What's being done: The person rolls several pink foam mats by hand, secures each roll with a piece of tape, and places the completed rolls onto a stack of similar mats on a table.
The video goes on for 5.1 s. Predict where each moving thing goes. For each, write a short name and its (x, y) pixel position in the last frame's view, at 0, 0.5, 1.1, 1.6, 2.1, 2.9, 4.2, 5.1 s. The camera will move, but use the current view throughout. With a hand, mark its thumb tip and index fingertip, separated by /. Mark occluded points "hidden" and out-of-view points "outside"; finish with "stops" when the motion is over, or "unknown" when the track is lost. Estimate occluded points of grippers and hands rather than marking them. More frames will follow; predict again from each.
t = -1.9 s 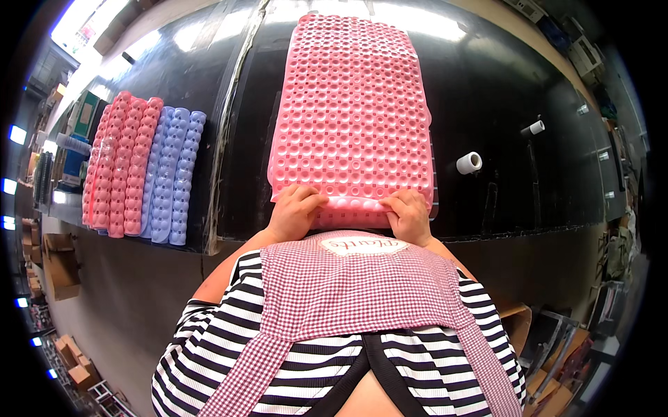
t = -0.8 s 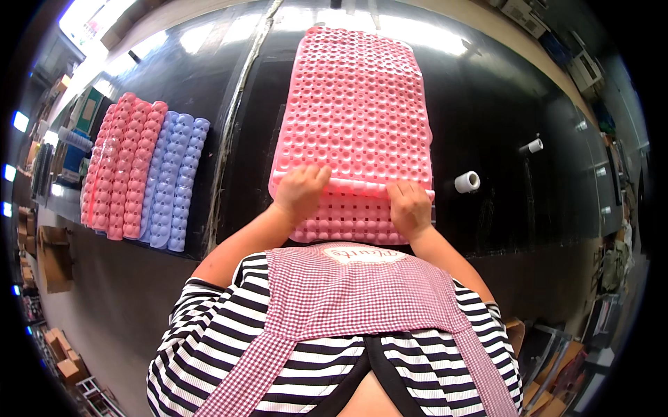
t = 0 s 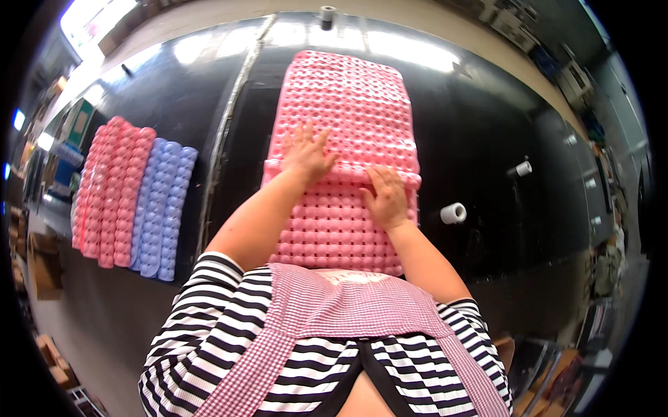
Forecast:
pink foam mat: (344, 130) (345, 131) (335, 151) (340, 131) (341, 135) (337, 168) (344, 191) (338, 193)
white tape roll: (453, 214) (453, 214) (453, 214) (453, 214) (453, 214) (453, 214) (453, 214) (359, 182)
left hand: (336, 153)/(325, 130) (328, 168)/(333, 160) (338, 181)/(341, 167) (345, 172)/(341, 145) (336, 156)/(335, 139) (339, 153)/(340, 143) (334, 207)/(351, 186) (332, 207)/(342, 180)
right hand: (364, 190)/(369, 171) (369, 168)/(373, 163) (362, 219)/(362, 199) (357, 152)/(360, 135) (355, 155)/(353, 141) (356, 196)/(353, 174) (365, 190)/(366, 176) (355, 178)/(358, 177)

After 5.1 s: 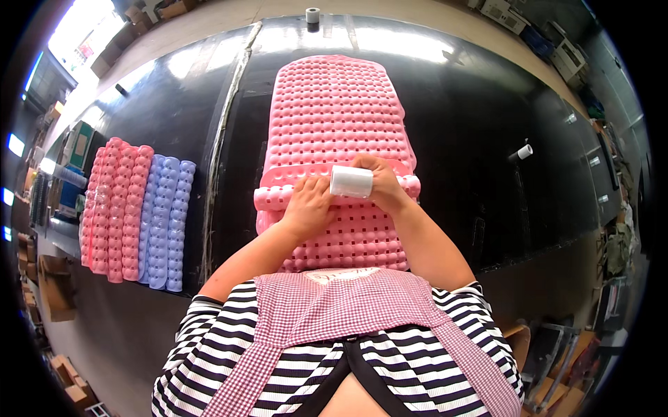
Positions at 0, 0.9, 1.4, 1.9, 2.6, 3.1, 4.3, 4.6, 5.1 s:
pink foam mat: (334, 194) (339, 209) (331, 190) (332, 154) (325, 128) (340, 163) (340, 181) (341, 151) (342, 132)
white tape roll: (352, 181) (347, 262) (341, 177) (338, 186) (331, 116) (340, 201) (341, 205) (348, 125) (338, 148)
left hand: (329, 209)/(336, 181) (343, 186)/(338, 180) (312, 206)/(314, 193) (319, 168)/(312, 137) (310, 143)/(315, 128) (325, 144)/(324, 136) (330, 179)/(330, 169) (323, 169)/(329, 152) (327, 141)/(328, 124)
right hand: (347, 178)/(350, 177) (334, 259)/(364, 191) (338, 167)/(339, 145) (331, 187)/(328, 172) (332, 116)/(326, 115) (339, 207)/(337, 186) (341, 208)/(337, 184) (347, 126)/(340, 124) (339, 157)/(333, 151)

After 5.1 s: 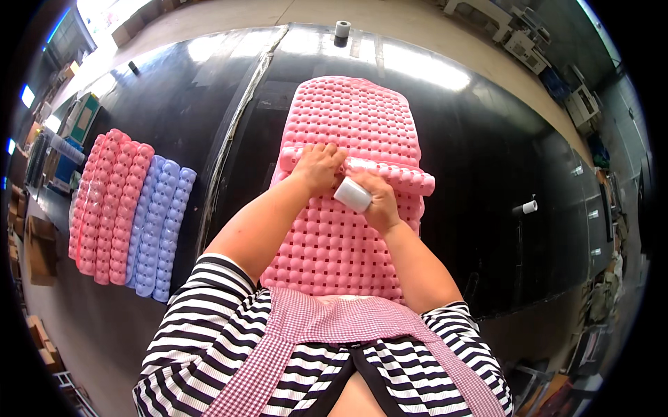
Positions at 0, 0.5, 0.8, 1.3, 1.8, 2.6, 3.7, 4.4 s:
pink foam mat: (357, 169) (214, 161) (76, 176) (88, 195) stops
pink foam mat: (348, 182) (348, 182) (348, 182) (348, 182) (346, 193) (352, 242) (346, 204) (344, 201)
white tape roll: (353, 195) (465, 274) (466, 270) stops
left hand: (339, 174)/(343, 155) (206, 184)/(193, 173) (76, 196)/(68, 189) (122, 201)/(119, 191) (288, 260)/(264, 234) (254, 297)/(264, 287) (299, 303)/(308, 290) (303, 287)/(313, 278)
right hand: (350, 198)/(345, 189) (468, 265)/(467, 265) (468, 265)/(465, 266) (477, 258)/(471, 260) (394, 280)/(421, 263) (436, 306)/(433, 293) (363, 311)/(364, 299) (374, 293)/(369, 286)

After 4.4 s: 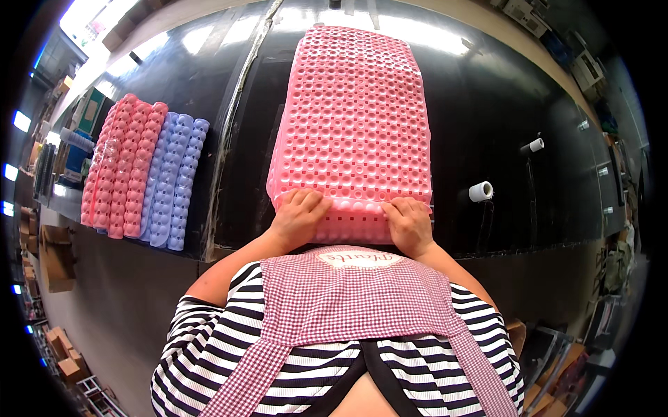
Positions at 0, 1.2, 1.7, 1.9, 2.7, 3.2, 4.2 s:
pink foam mat: (353, 127) (356, 117) (352, 112) (358, 98) (358, 99) (352, 121) (357, 107)
left hand: (319, 215)/(329, 203) (321, 173)/(321, 168) (342, 205)/(341, 167) (354, 134)/(342, 105) (345, 137)/(344, 130) (352, 157)/(356, 141) (345, 136)/(354, 117)
right hand: (391, 217)/(386, 210) (396, 184)/(399, 179) (383, 205)/(392, 171) (385, 139)/(397, 111) (386, 139)/(393, 137) (383, 174)/(388, 156) (378, 137)/(376, 120)

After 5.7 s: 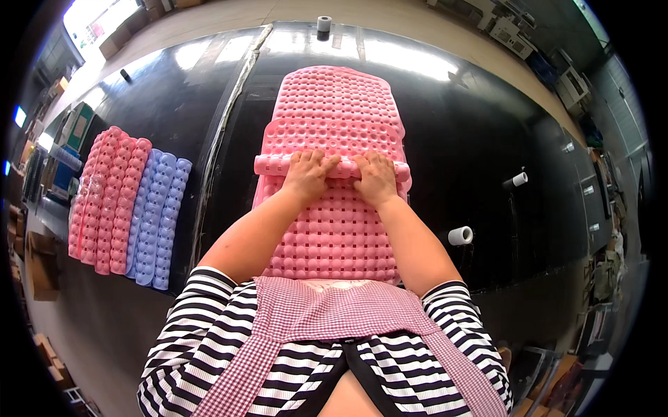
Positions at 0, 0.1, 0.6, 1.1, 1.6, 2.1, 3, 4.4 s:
pink foam mat: (336, 162) (340, 166) (328, 217) (340, 211) (341, 212) (334, 213) (333, 220) (331, 150)
white tape roll: (460, 236) (460, 236) (460, 236) (459, 239) (435, 210) (341, 206) (335, 241) (342, 159)
left hand: (328, 177)/(337, 160) (328, 184)/(339, 166) (333, 235)/(344, 214) (324, 220)/(338, 196) (323, 223)/(336, 195) (337, 214)/(337, 186) (322, 207)/(318, 198) (314, 173)/(322, 159)
right hand: (357, 182)/(357, 161) (360, 189)/(360, 168) (355, 225)/(361, 207) (466, 222)/(468, 214) (432, 205)/(431, 200) (337, 199)/(337, 199) (326, 233)/(354, 182) (342, 161)/(337, 156)

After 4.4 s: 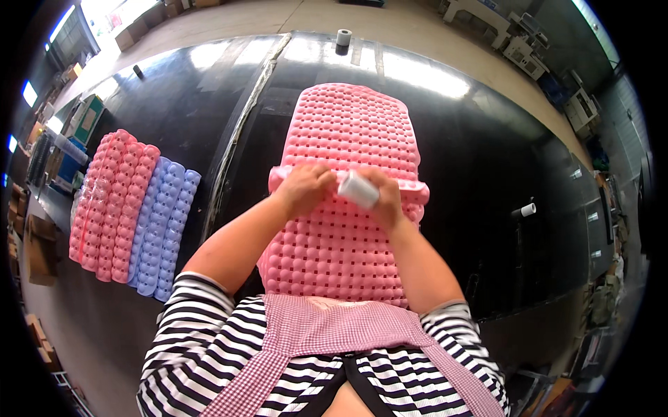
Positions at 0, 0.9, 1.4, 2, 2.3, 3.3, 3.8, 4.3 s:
pink foam mat: (349, 183) (362, 184) (362, 168) (87, 163) (85, 183) (82, 196) stops
pink foam mat: (348, 162) (348, 162) (348, 162) (348, 162) (348, 162) (352, 204) (352, 272) (360, 175)
white tape roll: (358, 190) (376, 161) (360, 194) (462, 277) (470, 276) stops
left hand: (325, 196)/(334, 183) (339, 200)/(350, 181) (345, 178)/(347, 158) (97, 176)/(87, 169) (90, 199)/(84, 190) (286, 264)/(275, 240) (215, 318)/(219, 302) (276, 86)/(294, 88)
right hand: (356, 188)/(350, 182) (371, 159)/(366, 158) (359, 196)/(356, 184) (469, 273)/(466, 268) (479, 269)/(473, 270) (402, 274)/(410, 268) (486, 331)/(492, 309) (498, 145)/(458, 121)

